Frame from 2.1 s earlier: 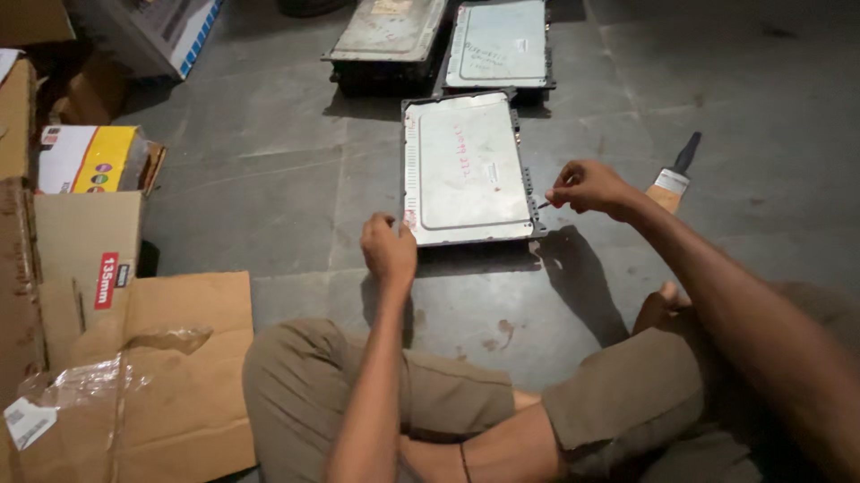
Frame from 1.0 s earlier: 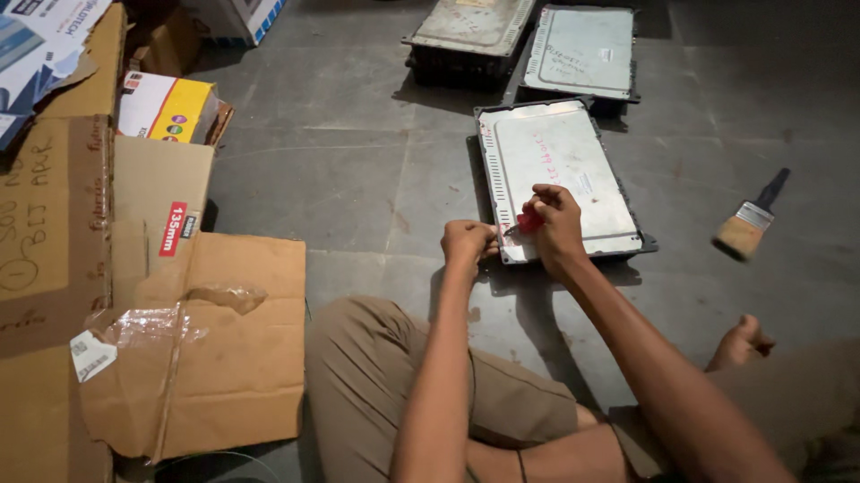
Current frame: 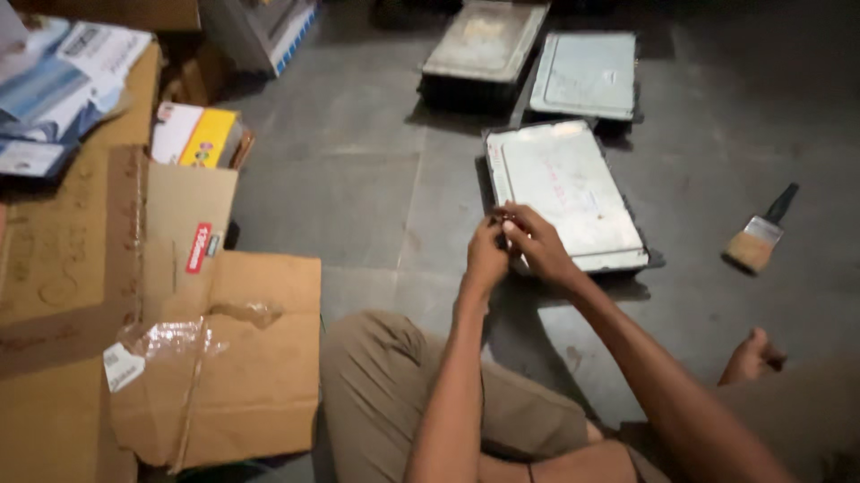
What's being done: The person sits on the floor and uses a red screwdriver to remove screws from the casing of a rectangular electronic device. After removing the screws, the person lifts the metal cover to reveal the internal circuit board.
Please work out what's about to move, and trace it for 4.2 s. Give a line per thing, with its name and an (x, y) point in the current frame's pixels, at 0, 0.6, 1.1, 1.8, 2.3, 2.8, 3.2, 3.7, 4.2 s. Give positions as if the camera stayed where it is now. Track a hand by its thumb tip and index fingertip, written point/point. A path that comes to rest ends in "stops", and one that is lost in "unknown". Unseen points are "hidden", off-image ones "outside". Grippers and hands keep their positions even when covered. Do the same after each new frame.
left hand: (508, 234)/(511, 221) (501, 239)/(509, 231) (486, 215)/(504, 212) (503, 214)/(519, 211) (502, 215)/(516, 212) (499, 213)/(508, 207) (497, 212)/(502, 207) (512, 218)/(509, 208) (505, 218)/(504, 206)
right hand: (507, 226)/(497, 214) (517, 198)/(505, 205) (501, 208)/(494, 218) (520, 201)/(504, 221) (518, 201)/(508, 224) (514, 200)/(512, 212) (505, 202)/(506, 216) (518, 195)/(505, 217) (514, 196)/(500, 215)

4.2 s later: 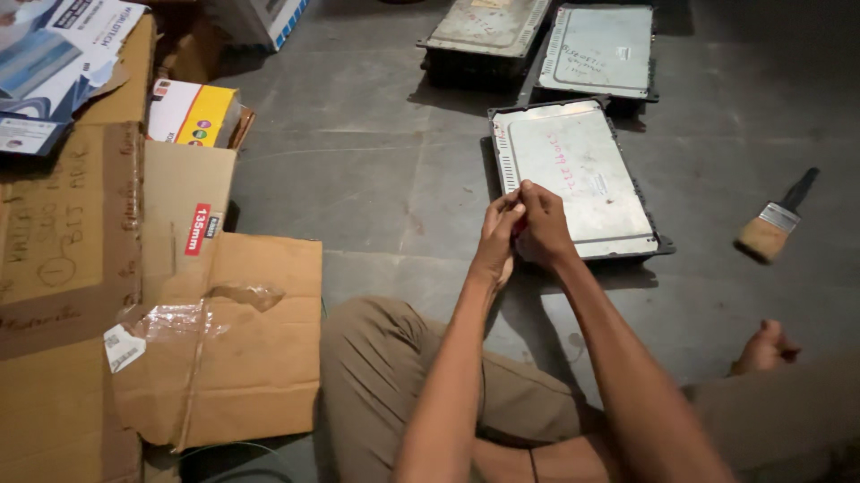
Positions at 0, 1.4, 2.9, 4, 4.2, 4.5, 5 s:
red-handled screwdriver: (517, 228) (519, 217) (535, 215) (517, 215) (521, 218) (526, 215) (517, 219)
left hand: (516, 208)/(515, 195) (459, 204)/(502, 192) (509, 225)/(511, 226) (495, 207)/(503, 206) (511, 200)/(516, 200) (522, 203)/(529, 201) (516, 200)/(524, 201)
right hand: (526, 185)/(510, 204) (530, 189)/(512, 199) (557, 186)/(537, 190) (526, 182)/(519, 197) (526, 181)/(520, 202) (528, 175)/(523, 197) (523, 179)/(512, 193)

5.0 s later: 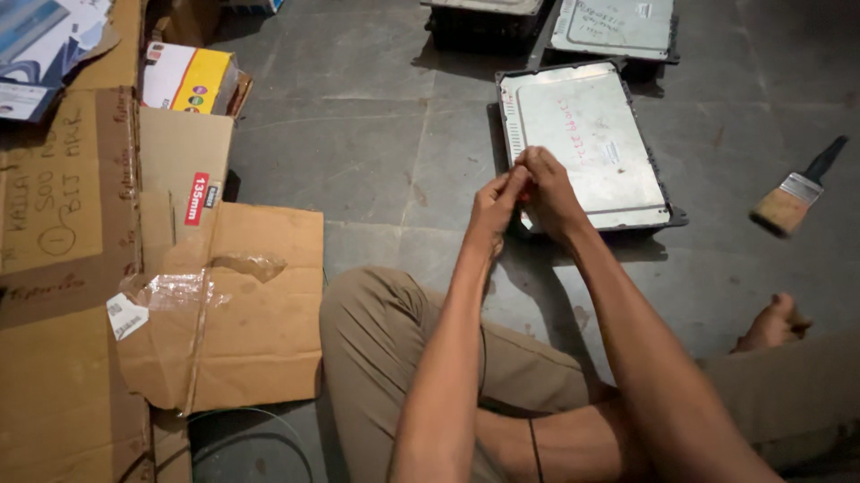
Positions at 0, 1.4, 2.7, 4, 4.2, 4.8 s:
right hand: (531, 151)/(519, 166) (527, 193)/(518, 168) (523, 188)/(526, 166) (510, 201)/(521, 155) (518, 189)/(530, 156) (518, 190)/(534, 160)

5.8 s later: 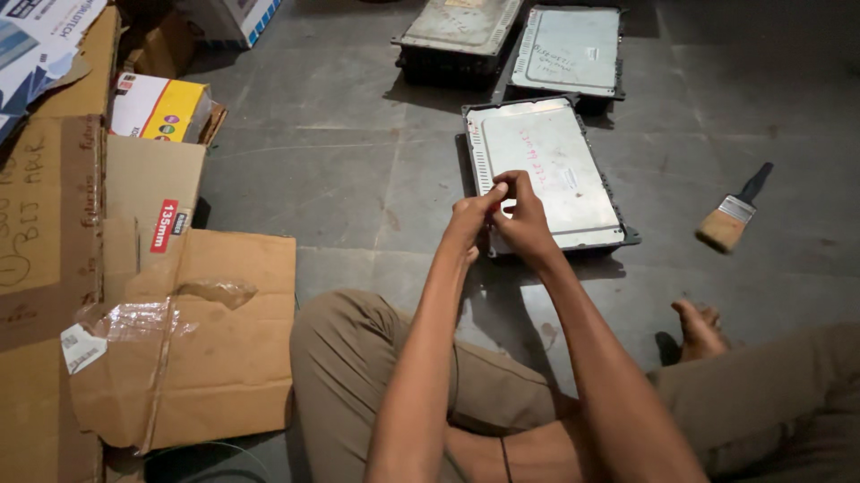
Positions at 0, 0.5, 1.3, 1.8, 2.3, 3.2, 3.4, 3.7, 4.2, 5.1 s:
red-handled screwdriver: (497, 207) (503, 202) (499, 209) (494, 210) (500, 206) (510, 200) (533, 189) (533, 187) (533, 187) (504, 208)
left hand: (500, 188)/(505, 199) (496, 190)/(503, 204) (495, 189)/(503, 201) (495, 187)/(502, 199) (499, 188)/(505, 205) (500, 187)/(505, 198) (502, 202)/(503, 206) (501, 226)/(501, 218) (511, 231)/(507, 225) (504, 182)/(507, 202)
right hand: (492, 203)/(501, 181) (498, 207)/(508, 184) (498, 211)/(500, 181) (495, 211)/(498, 181) (496, 211)/(512, 171) (510, 206)/(515, 181) (526, 195)/(534, 171) (527, 191)/(538, 169) (527, 192)/(539, 170) (506, 201)/(514, 180)

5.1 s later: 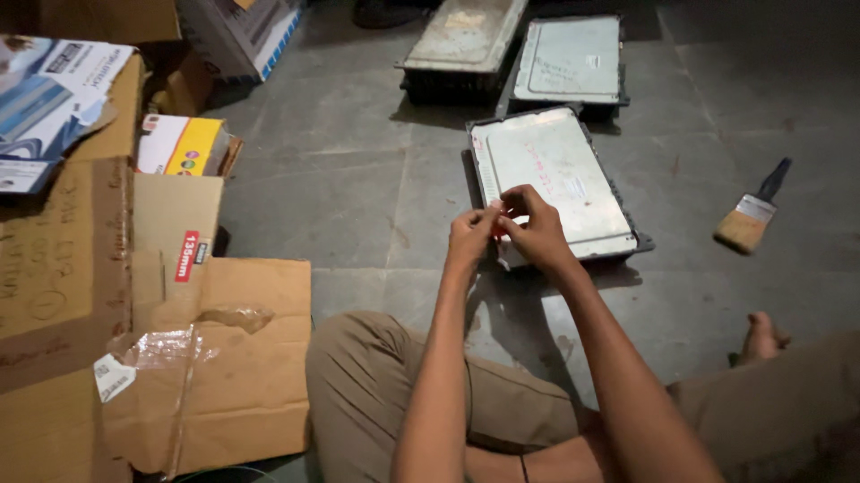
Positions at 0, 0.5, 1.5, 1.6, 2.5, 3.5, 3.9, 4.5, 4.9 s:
left hand: (498, 201)/(503, 220) (498, 205)/(495, 214) (497, 206)/(492, 212) (496, 206)/(491, 212) (498, 208)/(492, 213) (505, 212)/(495, 218) (499, 216)/(493, 219) stops
right hand: (501, 219)/(508, 198) (494, 217)/(502, 189) (496, 218)/(503, 190) (500, 220)/(498, 193) (499, 225)/(506, 195) (501, 232)/(509, 207) (499, 234)/(503, 216) (494, 238)/(494, 218) (493, 239)/(499, 218)

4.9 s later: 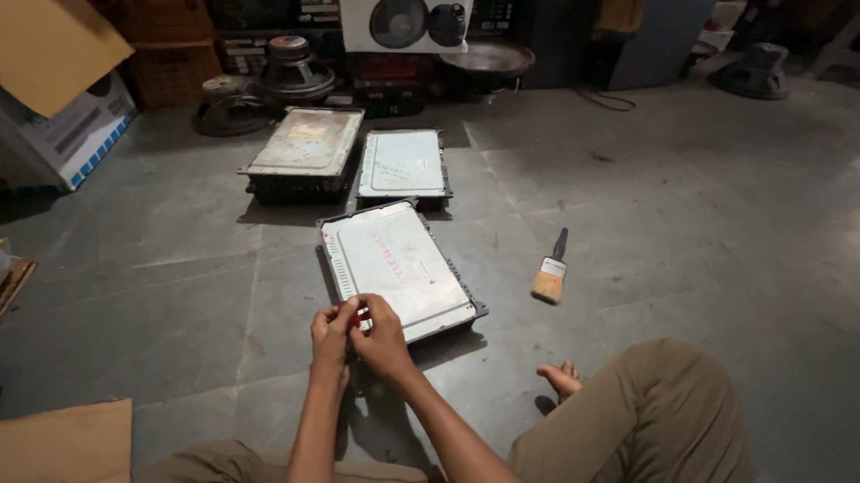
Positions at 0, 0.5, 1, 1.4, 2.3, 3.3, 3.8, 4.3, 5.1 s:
red-handled screwdriver: (356, 319) (354, 315) (346, 312) (350, 318) (348, 310) (351, 313) (347, 314) (353, 308) (369, 306)
left hand: (350, 301)/(345, 306) (343, 300)/(345, 305) (334, 302)/(338, 309) (345, 306)/(339, 306) (343, 302)/(341, 311) (345, 303)/(341, 313) (342, 301)/(342, 314) (347, 300)/(346, 314) (325, 305)/(334, 323)
right hand: (350, 323)/(353, 302) (349, 321)/(350, 302) (349, 321)/(353, 294) (348, 321)/(342, 297) (347, 316)/(344, 293) (348, 312)/(344, 291) (345, 317)/(338, 294) (350, 307)/(348, 288) (371, 291)/(370, 276)

